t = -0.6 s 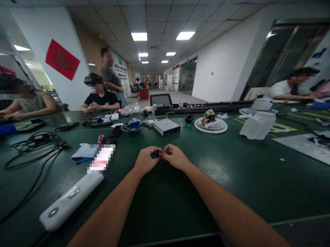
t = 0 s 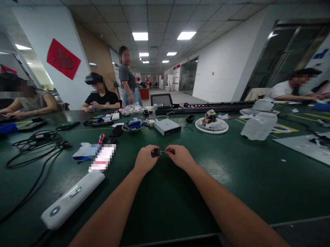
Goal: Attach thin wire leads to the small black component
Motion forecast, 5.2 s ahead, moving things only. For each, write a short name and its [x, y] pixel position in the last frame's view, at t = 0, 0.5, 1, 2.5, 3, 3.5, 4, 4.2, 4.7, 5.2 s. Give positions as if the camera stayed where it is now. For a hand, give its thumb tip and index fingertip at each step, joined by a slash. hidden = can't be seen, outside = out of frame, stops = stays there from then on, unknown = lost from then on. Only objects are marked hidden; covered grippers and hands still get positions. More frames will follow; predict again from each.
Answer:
small black component: [156, 152] [157, 154] [156, 154] [155, 151] [157, 149] [158, 156] [158, 160] [156, 156] stops
left hand: [158, 156]/[159, 149] [158, 157]/[162, 150] [158, 157]/[162, 149] [156, 155]/[158, 147] [158, 152]/[158, 145] [162, 159]/[158, 160] [161, 163]/[161, 162] [158, 157]/[156, 158] [157, 156]/[153, 158] [156, 156]/[153, 158]
right hand: [167, 152]/[165, 153] [168, 153]/[166, 154] [167, 153]/[165, 154] [162, 158]/[165, 157] [164, 150]/[164, 149] [162, 156]/[161, 154] [159, 161]/[162, 158] [160, 156]/[160, 152] [164, 154]/[159, 155] [163, 154]/[159, 155]

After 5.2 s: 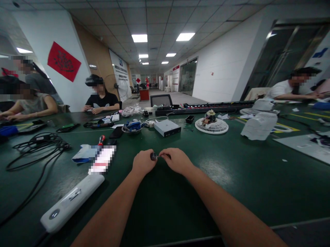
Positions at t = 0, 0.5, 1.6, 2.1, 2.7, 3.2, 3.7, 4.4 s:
small thin screwdriver: [163, 156] [163, 154] [163, 153] [164, 156] [168, 150] [168, 151] [165, 154] [165, 155]
left hand: [156, 157]/[153, 159] [157, 157]/[154, 160] [157, 158]/[155, 159] [157, 158]/[154, 158] [159, 159]/[158, 157] [160, 161]/[160, 158] [158, 161]/[160, 158] [155, 157]/[154, 154]

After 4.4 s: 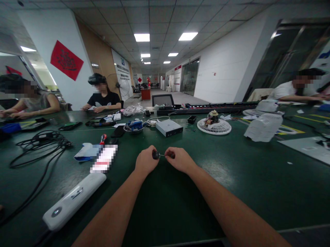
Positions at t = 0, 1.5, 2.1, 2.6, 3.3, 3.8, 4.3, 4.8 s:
left hand: [157, 157]/[156, 154] [160, 159]/[158, 154] [162, 160]/[160, 155] [161, 161]/[162, 157] [161, 160]/[162, 156] [156, 156]/[155, 153] [158, 156]/[159, 153] [158, 157]/[159, 155]

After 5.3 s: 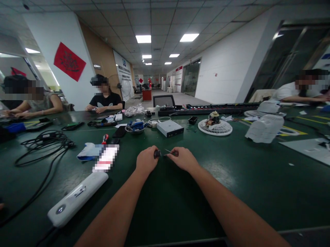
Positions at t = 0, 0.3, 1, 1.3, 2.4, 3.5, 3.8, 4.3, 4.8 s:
right hand: [169, 155]/[170, 156] [166, 153]/[167, 152] [168, 159]/[169, 158] [166, 154]/[166, 153] [170, 151]/[168, 152] [170, 156]/[167, 157] [169, 157]/[166, 157] [170, 157]/[170, 159] [167, 164]/[170, 163]

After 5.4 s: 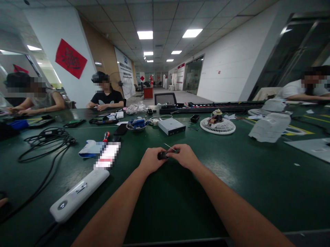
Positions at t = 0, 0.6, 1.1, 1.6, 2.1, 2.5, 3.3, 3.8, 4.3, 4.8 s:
small thin screwdriver: [172, 148] [170, 152] [171, 151] [171, 155] [171, 155] [171, 154] [170, 155] [172, 154] [169, 155] [172, 148]
left hand: [166, 159]/[167, 154] [166, 160]/[169, 155] [160, 154]/[161, 149] [159, 155]/[162, 151] [159, 155]/[163, 151] [159, 155]/[162, 151] [160, 156]/[163, 152] [160, 156]/[163, 152] [160, 156]/[161, 152] [162, 157]/[165, 153]
right hand: [168, 154]/[168, 153] [166, 157]/[170, 157] [170, 152]/[169, 154] [170, 156]/[170, 158] [171, 156]/[171, 159] [170, 155]/[170, 157] [168, 156]/[168, 160] [169, 156]/[172, 160] [165, 161]/[166, 161] [167, 154]/[166, 153]

